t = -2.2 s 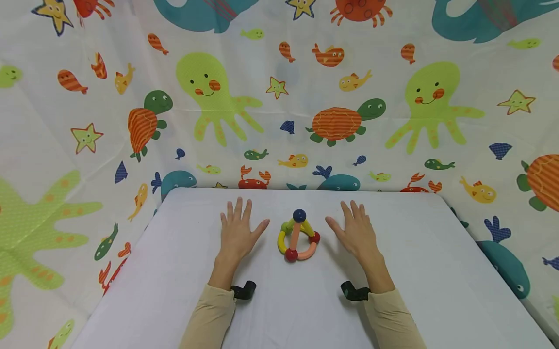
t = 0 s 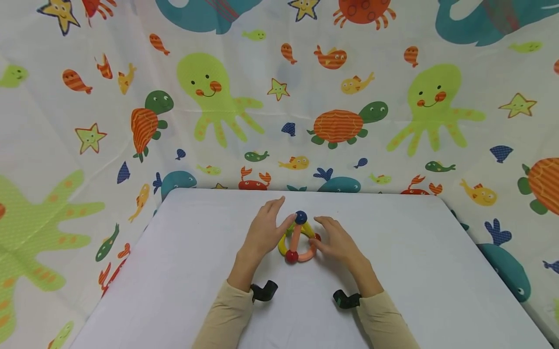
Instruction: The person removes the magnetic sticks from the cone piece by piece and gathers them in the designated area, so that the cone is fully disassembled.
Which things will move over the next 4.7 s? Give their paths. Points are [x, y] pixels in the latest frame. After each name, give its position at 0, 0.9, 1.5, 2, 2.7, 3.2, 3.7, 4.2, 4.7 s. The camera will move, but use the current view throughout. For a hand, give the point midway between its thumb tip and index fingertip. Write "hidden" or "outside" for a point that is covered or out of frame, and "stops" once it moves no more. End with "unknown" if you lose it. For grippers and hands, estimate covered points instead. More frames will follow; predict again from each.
blue magnetic ball: [300, 217] [298, 219] [295, 220] [295, 219] [293, 217] [295, 218] [296, 218] [293, 218] [283, 213]
left hand: [285, 208] [297, 218] [295, 218] [296, 221] [294, 217] [296, 219] [296, 220] [294, 218] [285, 212]
right hand: [307, 231] [303, 240] [300, 244] stops

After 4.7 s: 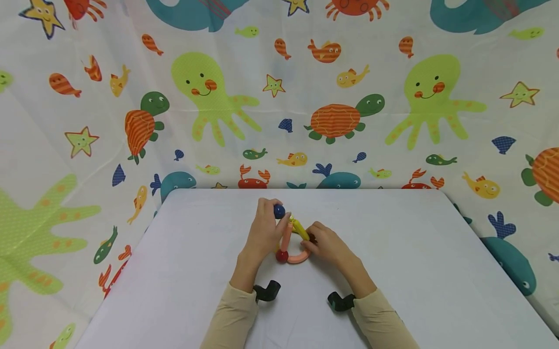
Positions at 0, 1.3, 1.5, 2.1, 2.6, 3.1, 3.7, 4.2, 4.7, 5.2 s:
blue magnetic ball: [279, 211] [244, 212] [242, 214] [241, 222] stops
left hand: [280, 210] [239, 212] [238, 215] [235, 222] [235, 223] [235, 222] [248, 210] [274, 212] [287, 222] [288, 224]
right hand: [298, 242] [301, 244] [301, 244] [301, 244] [301, 244] [301, 244] [299, 236] [296, 231] stops

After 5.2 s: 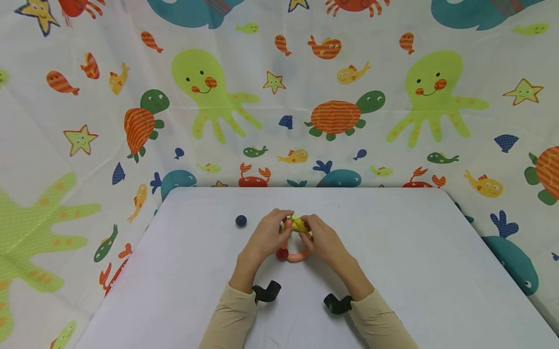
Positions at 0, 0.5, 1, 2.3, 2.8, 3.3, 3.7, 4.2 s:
straight yellow magnetic stick: [300, 225] [311, 222] hidden [328, 236] [328, 237] [324, 235] [324, 234] hidden
straight pink magnetic stick: [286, 233] hidden hidden [273, 239] [273, 239] [266, 243] [261, 246] [261, 246]
ring of curved magnetic sticks and balls: [294, 242] [298, 237] [300, 232] stops
left hand: [288, 222] [288, 225] [279, 219] [267, 244] [268, 243] [282, 227] [299, 230] [309, 235]
right hand: [296, 229] [301, 225] [308, 224] [324, 240] [323, 241] [319, 235] [316, 238] [315, 239]

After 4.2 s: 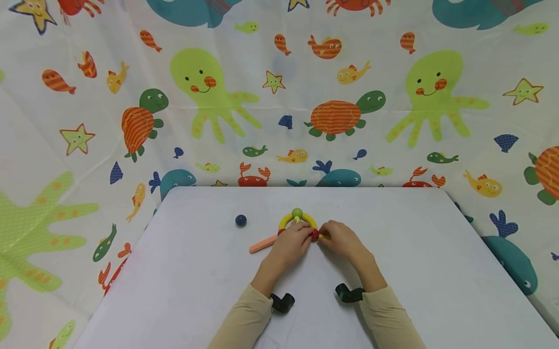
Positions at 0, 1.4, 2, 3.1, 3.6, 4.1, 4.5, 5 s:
straight yellow magnetic stick: hidden [323, 238] [328, 235] [335, 220] [339, 205] [339, 202] [338, 201] [346, 201]
right hand: [315, 239] [315, 241] [321, 239] [333, 221] [339, 207] [341, 202] [340, 201] [335, 199]

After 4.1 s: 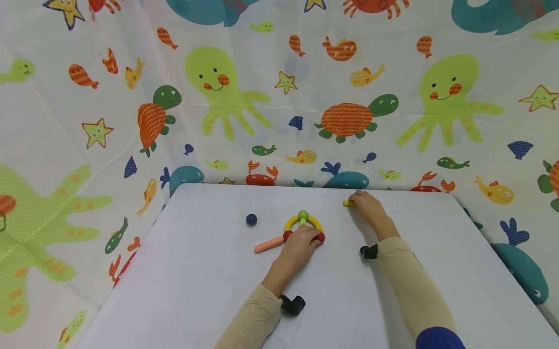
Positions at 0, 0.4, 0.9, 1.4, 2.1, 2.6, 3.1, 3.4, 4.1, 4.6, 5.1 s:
straight light green magnetic stick: [302, 222] [302, 222] [302, 222] [302, 222] [302, 222] [306, 230] [311, 230] [312, 234] [308, 237] stops
straight pink magnetic stick: [269, 244] [269, 244] [269, 244] [269, 244] hidden hidden [287, 248] [297, 273] [317, 281] [324, 285] [321, 286]
ring of curved magnetic sticks and balls: [304, 230] [304, 229] [303, 230] [306, 231] [304, 232] [304, 232] [305, 232] [306, 236] [307, 242] [309, 246] [309, 246]
left hand: [317, 238] [317, 238] [317, 237] [300, 222] [290, 228] [288, 231] [285, 224] [285, 224] [290, 233] [292, 239] [293, 239]
right hand: [349, 204] [348, 202] [344, 201] [329, 210] [303, 226] [297, 234] [302, 234] [305, 237] [303, 239] [297, 242] [295, 243]

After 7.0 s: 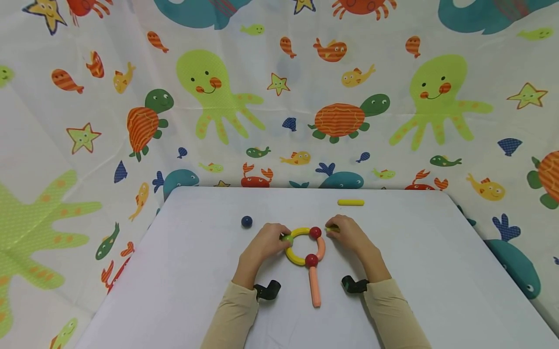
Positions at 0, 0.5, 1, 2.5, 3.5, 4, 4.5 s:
straight light green magnetic stick: [333, 230] [333, 230] [336, 232] [343, 209] stops
right hand: [322, 232] [324, 231] [331, 233] [343, 210] [344, 207] [337, 209] [331, 219]

